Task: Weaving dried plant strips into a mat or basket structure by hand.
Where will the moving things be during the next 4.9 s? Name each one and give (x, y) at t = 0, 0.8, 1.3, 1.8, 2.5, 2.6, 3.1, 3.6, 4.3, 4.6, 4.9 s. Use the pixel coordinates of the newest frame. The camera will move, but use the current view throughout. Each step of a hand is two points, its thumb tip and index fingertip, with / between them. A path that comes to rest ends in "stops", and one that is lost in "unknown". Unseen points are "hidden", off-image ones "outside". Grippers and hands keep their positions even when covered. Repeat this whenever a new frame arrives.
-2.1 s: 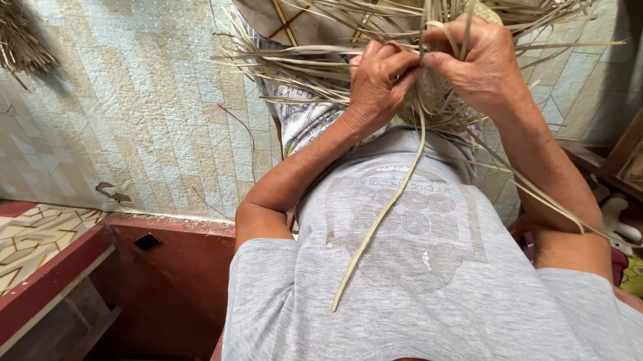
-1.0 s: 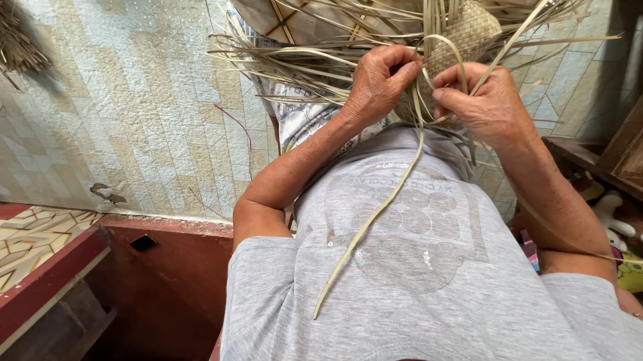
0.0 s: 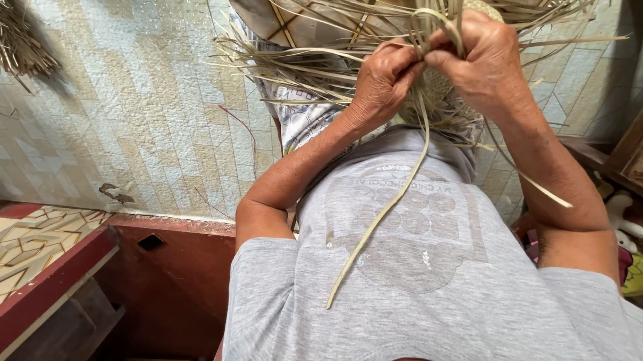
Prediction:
partly woven straw piece with loose strips: (432, 78) (449, 53) (442, 57) (440, 53) (437, 48) (438, 51) (414, 30) (433, 72) (445, 10) (440, 16) (447, 16)
left hand: (425, 64)/(419, 67) (427, 56)/(422, 60) (391, 17)/(399, 13) unknown
right hand: (428, 51)/(433, 47) (561, 57)/(499, 83) (414, 114)/(424, 127) (420, 105)/(426, 127) (431, 89)/(448, 109) (427, 93)/(449, 111) (444, 75)/(447, 73) outside/(418, 13) (437, 32)/(455, 27) (416, 124)/(425, 121) outside

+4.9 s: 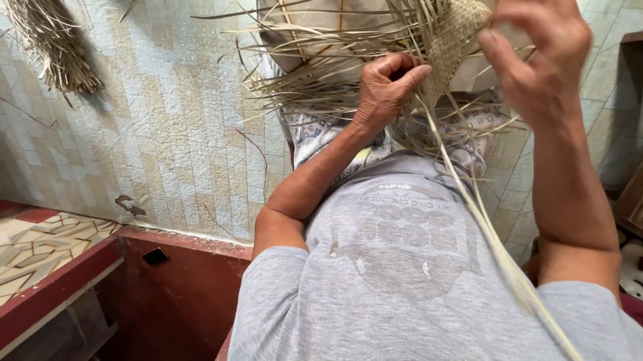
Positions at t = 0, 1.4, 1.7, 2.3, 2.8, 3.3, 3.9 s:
partly woven straw piece with loose strips: (440, 52) (439, 66) (438, 60) (423, 59) (436, 62) (431, 58) (431, 66)
left hand: (427, 67)/(410, 82) (426, 72)/(402, 88) (422, 72)/(412, 80) (416, 68)/(411, 66) (416, 62)/(408, 65) (410, 113)/(409, 108) (403, 85)/(406, 81)
right hand: (479, 32)/(486, 22) (456, 162)/(463, 177) (448, 86)/(442, 81) (415, 73)/(424, 71) (359, 181)/(351, 177) (468, 23)/(471, 9) (463, 39)/(467, 29)

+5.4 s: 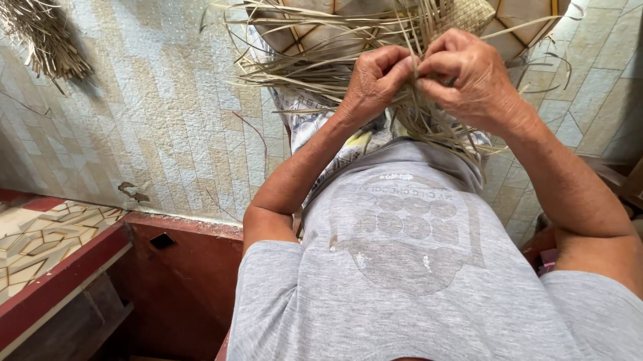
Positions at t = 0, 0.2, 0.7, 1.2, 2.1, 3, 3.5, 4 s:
partly woven straw piece with loose strips: (438, 38) (440, 44) (439, 44) (430, 65) (437, 59) (432, 71) (439, 51) (439, 56)
left hand: (413, 60)/(416, 68) (414, 64)/(417, 71) (419, 70)/(420, 68) (417, 76)/(413, 78) (418, 64)/(417, 74) (417, 71)/(409, 80) (419, 61)/(409, 77) (425, 59)/(416, 67)
right hand: (421, 84)/(420, 80) (430, 98)/(438, 102) (429, 83)/(429, 89) (435, 57)/(415, 48) (447, 80)/(447, 78) (430, 52)/(427, 53) (429, 90)/(431, 93) unknown

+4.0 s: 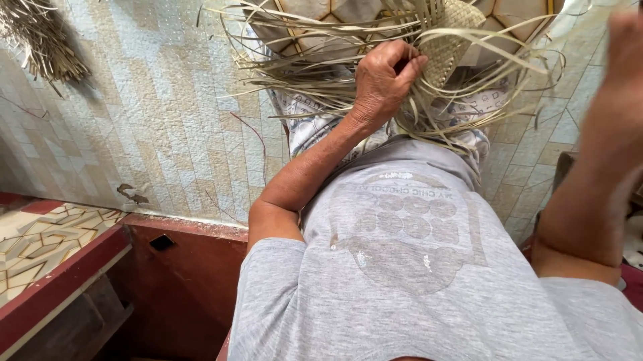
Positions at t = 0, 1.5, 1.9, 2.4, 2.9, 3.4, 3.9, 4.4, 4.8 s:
partly woven straw piece with loose strips: (438, 55) (420, 52) (426, 48) (426, 51) (419, 36) (418, 50) stops
left hand: (424, 59)/(415, 66) (403, 60)/(389, 75) (408, 61)/(398, 72) (411, 57)/(405, 56) (409, 57)/(402, 53) (408, 46)/(406, 58) (377, 73)/(376, 86) (391, 52)/(379, 60) (388, 68)/(388, 70)

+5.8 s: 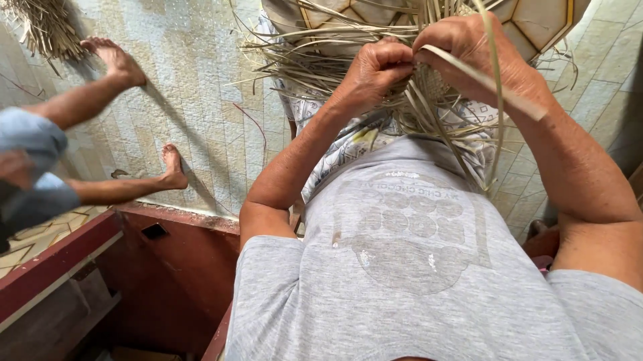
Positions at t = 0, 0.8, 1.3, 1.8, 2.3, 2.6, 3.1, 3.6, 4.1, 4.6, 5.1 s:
partly woven straw piece with loose strips: (424, 65) (437, 43) (446, 52) (446, 50) (442, 55) (441, 64) (446, 50) (451, 51) (446, 56) (442, 60) (438, 63)
left hand: (415, 70)/(419, 69) (420, 65)/(418, 72) (421, 67)/(424, 71) (423, 69)/(427, 64) (418, 65)/(422, 63) (421, 65)/(421, 69) (423, 64)/(422, 73) (429, 71)/(430, 69) (423, 68)/(428, 67) (423, 53)/(409, 73) (426, 62)/(419, 64)
right hand: (418, 54)/(414, 56) (416, 87)/(413, 85) (430, 88)/(430, 102) (434, 89)/(439, 95) (443, 65)/(424, 52) (432, 51)/(428, 36) (439, 84)/(445, 86) (439, 85)/(443, 91) (449, 78)/(433, 71) (455, 41)/(452, 34) (437, 41)/(442, 50)

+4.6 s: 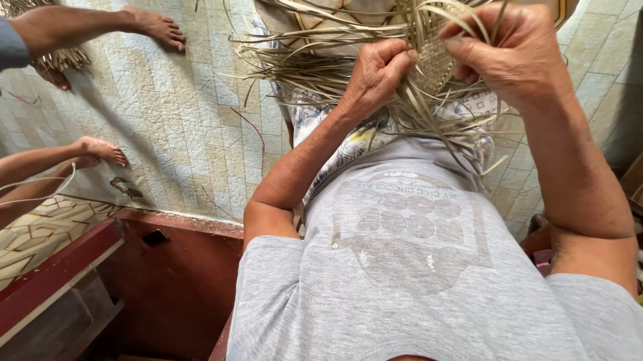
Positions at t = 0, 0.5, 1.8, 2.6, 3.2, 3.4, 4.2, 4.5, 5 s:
partly woven straw piece with loose strips: (432, 60) (428, 63) (435, 50) (433, 57) (430, 55) (429, 54) (417, 38) (415, 41) (417, 34)
left hand: (413, 54)/(400, 74) (417, 62)/(410, 65) (422, 55)/(411, 52) unknown
right hand: (444, 41)/(440, 34) (427, 41)/(432, 50) (486, 62)/(456, 90) (408, 106)/(417, 127) (403, 106)/(414, 127) (403, 105)/(417, 128) (415, 62)/(404, 48) (410, 57)/(397, 48) (402, 67)/(400, 71)

